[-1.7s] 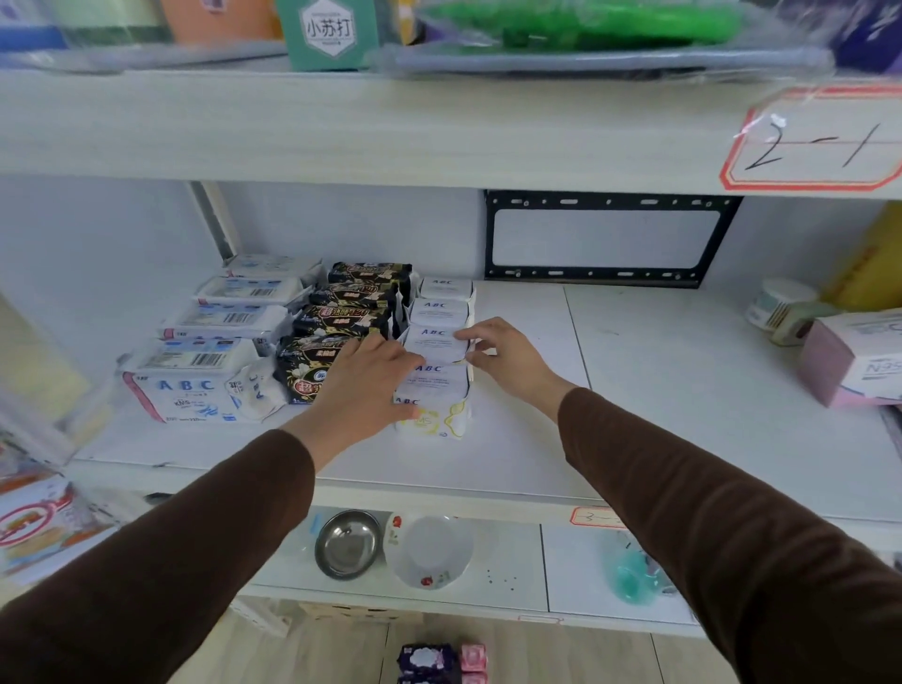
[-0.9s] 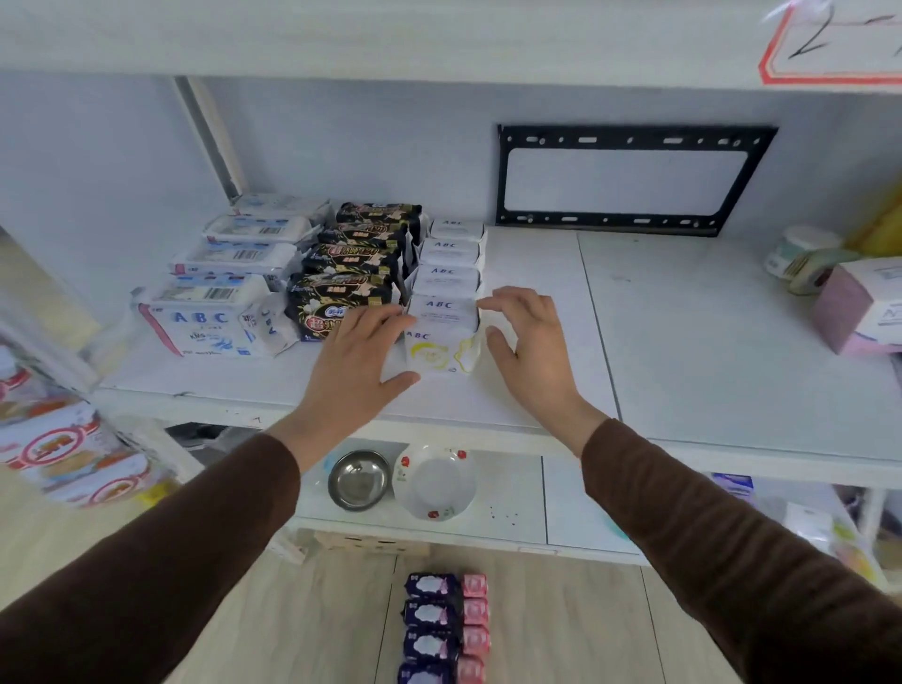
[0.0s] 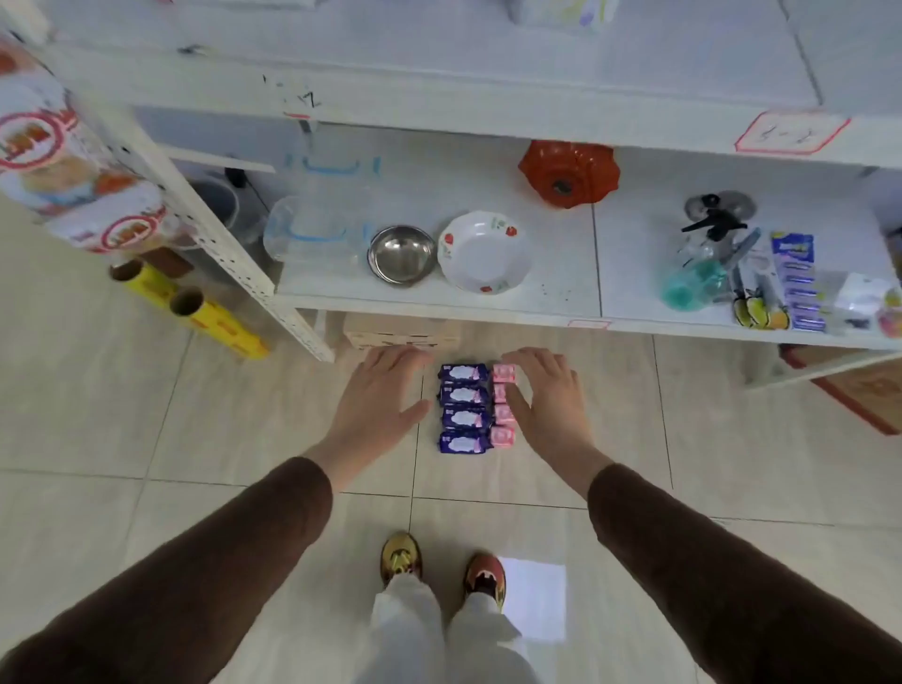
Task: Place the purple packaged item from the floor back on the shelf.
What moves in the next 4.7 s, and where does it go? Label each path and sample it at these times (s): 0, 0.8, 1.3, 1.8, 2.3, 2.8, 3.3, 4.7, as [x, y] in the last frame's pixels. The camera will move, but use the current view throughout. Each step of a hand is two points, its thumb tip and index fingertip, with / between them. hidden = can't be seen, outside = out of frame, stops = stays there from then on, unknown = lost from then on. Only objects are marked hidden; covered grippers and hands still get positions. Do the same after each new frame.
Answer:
purple sanitary pad pack: [464, 443] [464, 443] [457, 446] [453, 463] [471, 444] [544, 327] outside outside
purple sanitary pad pack: [464, 419] [464, 419] [471, 420] [450, 432] [422, 425] [415, 315] [606, 90] outside
left hand: [429, 400]/[429, 355] [449, 453]/[450, 430] [455, 428]/[464, 410] [438, 446]/[440, 421] [409, 441]/[402, 423] [390, 342]/[381, 298] [575, 115]/[581, 0] outside
right hand: [515, 383]/[506, 359] [477, 457]/[474, 431] [472, 460]/[467, 437] [462, 468]/[464, 452] [482, 459]/[486, 438] [561, 357]/[580, 312] outside outside

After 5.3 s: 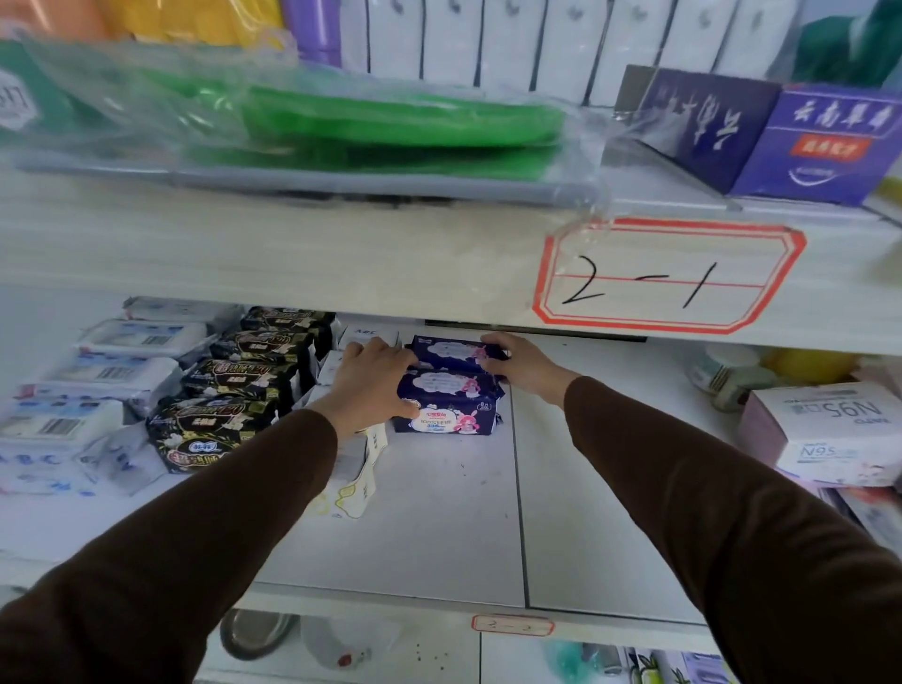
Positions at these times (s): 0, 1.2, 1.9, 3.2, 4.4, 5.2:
left hand: [420, 407]/[413, 358] [378, 460]/[375, 391] outside outside outside outside
right hand: [476, 360]/[483, 340] [446, 462]/[449, 414] outside outside outside outside

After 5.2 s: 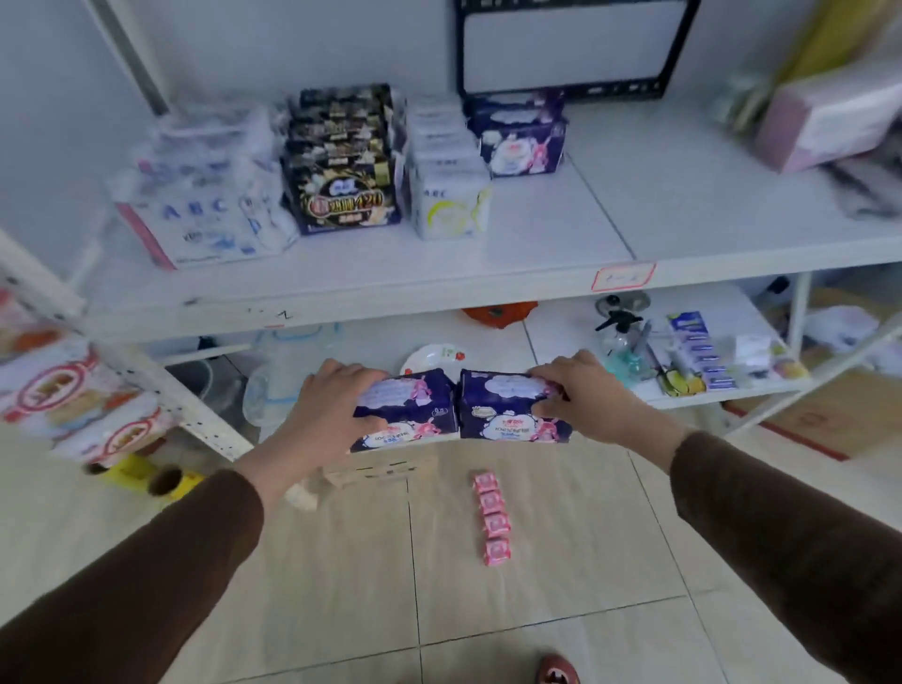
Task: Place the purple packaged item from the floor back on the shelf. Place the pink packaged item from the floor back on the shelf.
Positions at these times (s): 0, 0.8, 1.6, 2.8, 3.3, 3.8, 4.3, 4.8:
purple sanitary pad pack: [513, 406] [640, 180] [543, 133] [536, 123] stops
purple sanitary pad pack: [404, 409] [548, 232] [562, 174] [548, 166] stops
left hand: [388, 415]/[386, 371] [535, 241]/[528, 193] [550, 180]/[542, 140] [527, 169]/[515, 127] [539, 201]/[534, 152] [546, 405]/[541, 366] [508, 527]/[503, 491] [482, 567]/[483, 538]
right hand: [533, 400]/[525, 370] [659, 172]/[647, 148] [567, 143]/[559, 122] [561, 126]/[561, 111] [607, 173]/[603, 147] [616, 372]/[602, 359] [576, 509]/[564, 490] [532, 559]/[524, 532]

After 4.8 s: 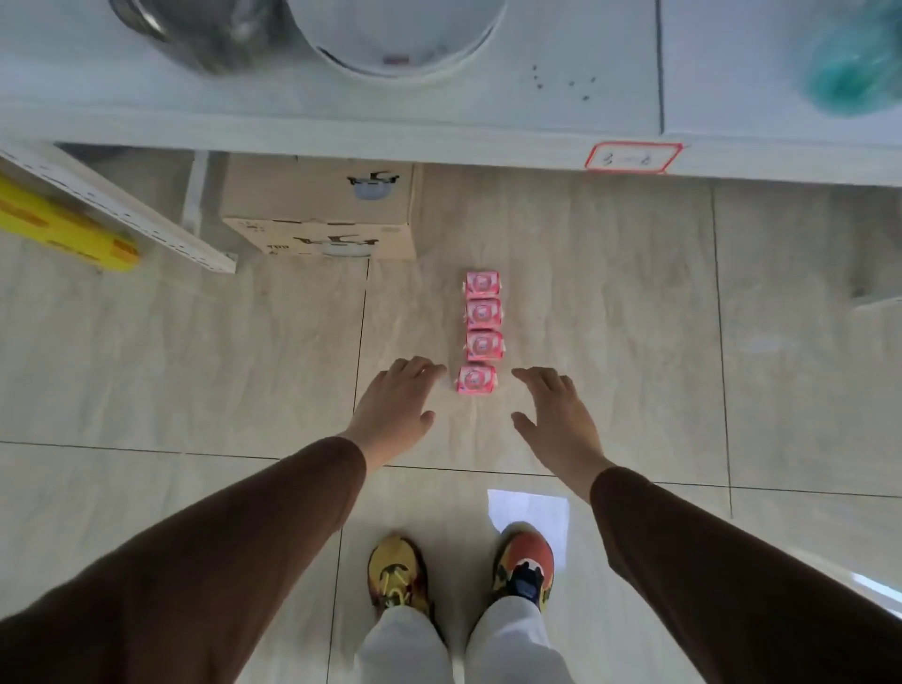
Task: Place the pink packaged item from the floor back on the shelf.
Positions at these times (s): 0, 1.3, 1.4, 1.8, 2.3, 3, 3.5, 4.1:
small pink pack: [476, 378] [493, 402] [502, 392] [801, 92] hidden hidden hidden hidden
small pink pack: [485, 344] [436, 392] [432, 386] [470, 155] hidden hidden hidden hidden
left hand: [429, 409]/[443, 365] [422, 410]/[429, 379] [418, 407]/[425, 370] [437, 250]/[440, 34] unknown
right hand: [520, 414]/[518, 370] [497, 419]/[503, 394] [507, 413]/[512, 381] [826, 181]/outside unknown

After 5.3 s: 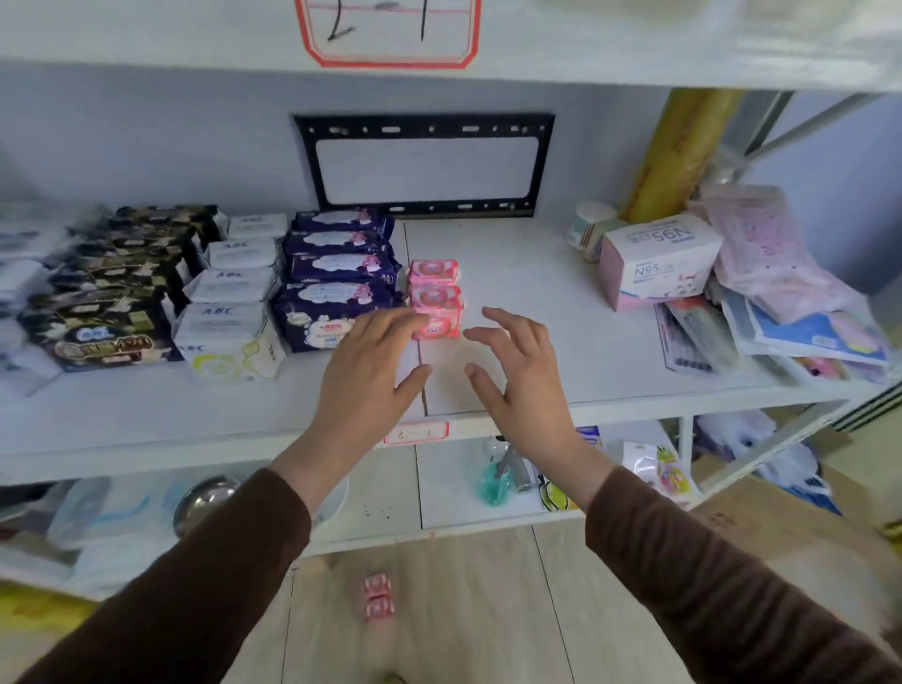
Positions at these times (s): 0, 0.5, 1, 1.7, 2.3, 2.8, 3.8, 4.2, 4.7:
small pink pack: [379, 608] [379, 608] [379, 608] [379, 608] [373, 612] [393, 649] [397, 543] [500, 377] [489, 236]
small pink pack: [376, 585] [376, 585] [376, 585] [376, 585] [377, 581] [356, 655] [302, 572] [409, 422] [396, 218]
left hand: [424, 364]/[420, 318] [387, 543]/[384, 498] [320, 632]/[329, 597] [353, 628]/[359, 602] [362, 600]/[378, 573] [347, 673]/[352, 643] [307, 609]/[304, 544] [424, 456]/[415, 390] [393, 247]/[393, 203]
right hand: [477, 364]/[471, 335] [450, 527]/[441, 502] [385, 623]/[381, 592] [388, 631]/[385, 601] [387, 625]/[372, 603] [400, 661]/[396, 638] [399, 561]/[399, 500] [510, 405]/[499, 338] [501, 252]/[503, 212]

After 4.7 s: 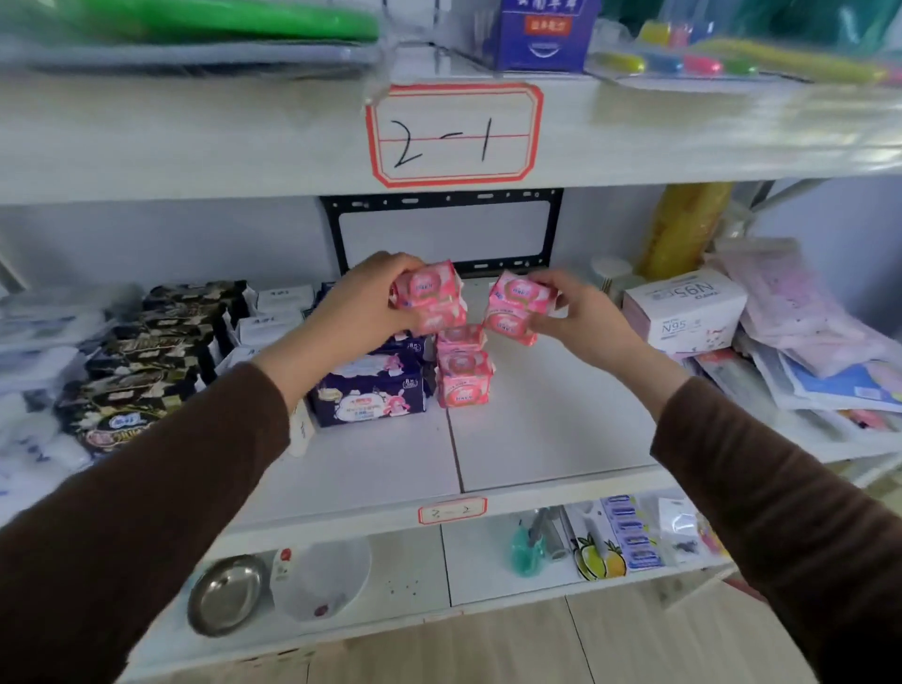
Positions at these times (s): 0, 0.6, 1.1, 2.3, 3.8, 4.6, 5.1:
small pink pack: [519, 306] [483, 298] [455, 306] [436, 308] stops
small pink pack: [430, 296] [450, 269] [447, 288] [432, 290] stops
left hand: [427, 323]/[425, 280] [445, 281]/[437, 262] [438, 298]/[435, 288] [376, 316]/[367, 291] [255, 308]/[244, 286] [282, 309]/[298, 287] [289, 315]/[303, 295]
right hand: [532, 321]/[531, 282] [494, 307]/[487, 285] [471, 317]/[458, 304] [447, 295]/[434, 308] [379, 281]/[395, 273] [356, 289]/[374, 284] [358, 296]/[373, 287]

